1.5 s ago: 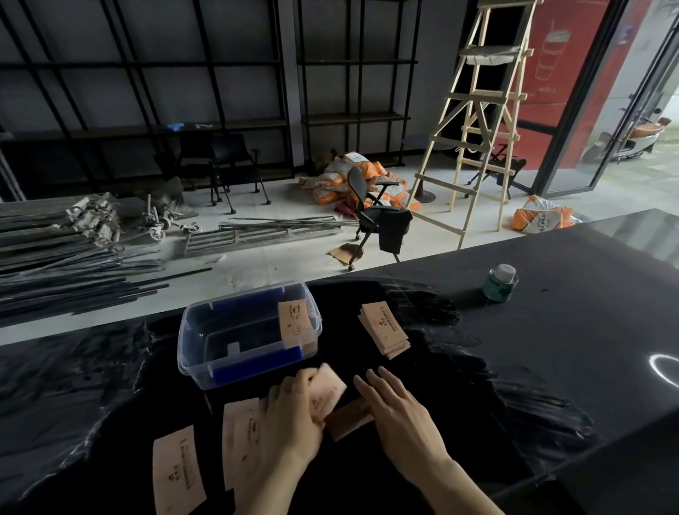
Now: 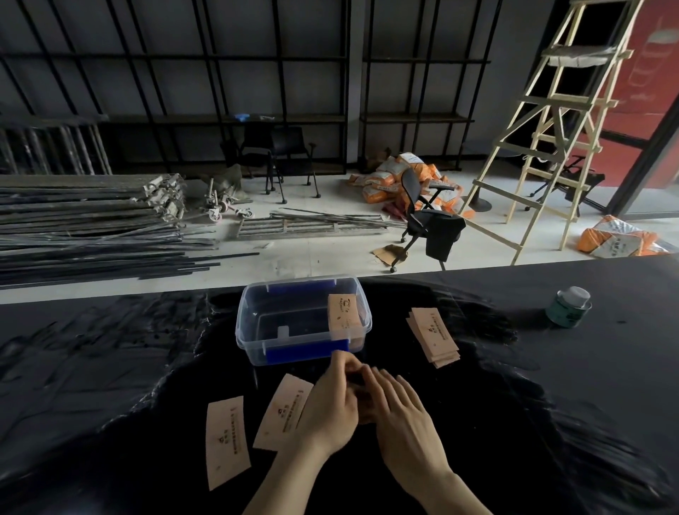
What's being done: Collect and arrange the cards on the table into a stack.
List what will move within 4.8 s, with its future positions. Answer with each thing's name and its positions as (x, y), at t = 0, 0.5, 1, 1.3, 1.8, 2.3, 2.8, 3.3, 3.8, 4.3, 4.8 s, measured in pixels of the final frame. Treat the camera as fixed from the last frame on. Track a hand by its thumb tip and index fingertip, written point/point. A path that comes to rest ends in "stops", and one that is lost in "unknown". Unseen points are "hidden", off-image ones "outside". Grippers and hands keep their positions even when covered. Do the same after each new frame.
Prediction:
stack of tan cards: (361, 405) (342, 412) (350, 408) (345, 435) (349, 434) (326, 420) (338, 416) (332, 421) (364, 405) (425, 326) (435, 325)
tan printed card: (227, 441) (227, 441) (227, 441) (227, 441) (237, 439) (277, 405) hidden hidden hidden hidden hidden
left hand: (356, 388)/(363, 367) (297, 410)/(286, 372) (331, 391)/(348, 377) (316, 385)/(321, 375) (252, 408)/(232, 391) (272, 407)/(284, 380) (326, 425)/(337, 382) (335, 428)/(341, 405) (352, 410)/(350, 395) (419, 324)/(414, 318) (432, 319)/(418, 324)
right hand: (366, 418)/(367, 368) (376, 418)/(369, 381) (354, 423)/(368, 367) (354, 447)/(362, 413) (346, 434)/(362, 415) (330, 425)/(349, 415) (325, 430)/(351, 408) (339, 420)/(356, 415) (379, 414)/(379, 401) (439, 338)/(455, 309) (443, 321)/(439, 317)

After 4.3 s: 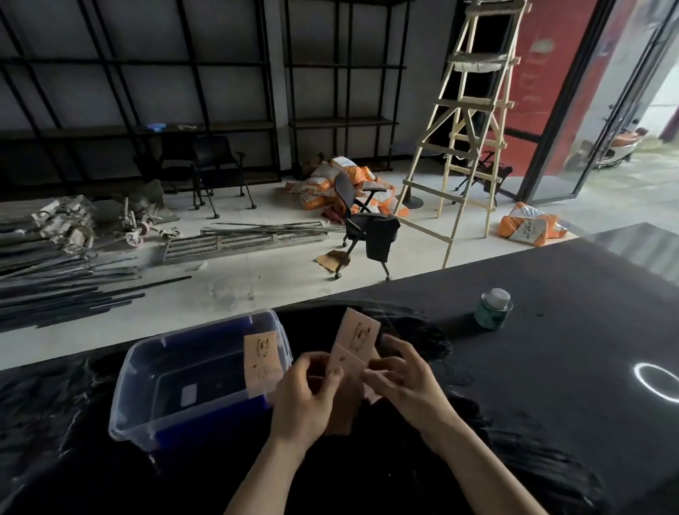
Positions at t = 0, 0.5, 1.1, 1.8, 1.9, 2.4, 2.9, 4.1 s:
stack of tan cards: (349, 366) (365, 353) (367, 368) (322, 418) (314, 417) (274, 479) (256, 482) (237, 486)
left hand: (341, 366)/(335, 359) (362, 348)/(349, 354) (376, 364)/(347, 352) (315, 434)/(306, 377) (302, 438)/(303, 379) (265, 502)/(282, 429) (211, 458)/(230, 445) (249, 492)/(245, 435)
right hand: (365, 377)/(380, 339) (373, 348)/(369, 343) (362, 364)/(368, 363) (317, 448)/(325, 393) (314, 448)/(324, 390) (288, 447)/(278, 462) (290, 440)/(277, 455) (283, 425)/(270, 453)

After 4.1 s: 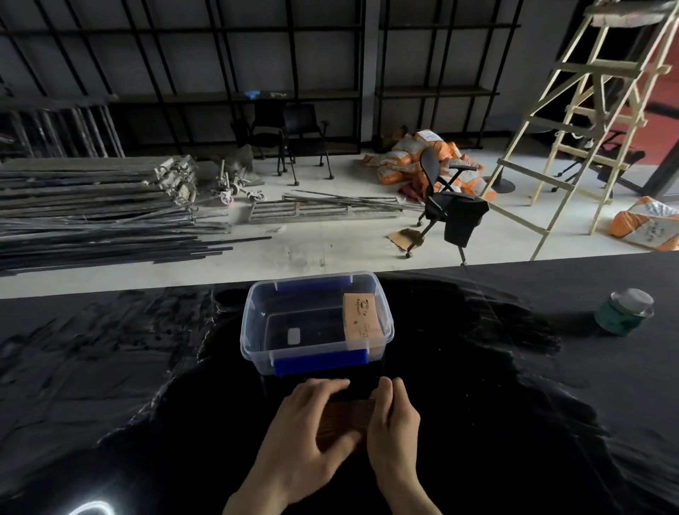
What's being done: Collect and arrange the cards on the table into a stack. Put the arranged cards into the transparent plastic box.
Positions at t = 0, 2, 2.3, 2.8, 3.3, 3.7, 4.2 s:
stack of tan cards: (346, 423) hidden (265, 328) (290, 322) (320, 347) (326, 356) (330, 359)
clear plastic box with blue latches: (317, 323) (317, 323) (316, 324) (318, 361) (312, 358) stops

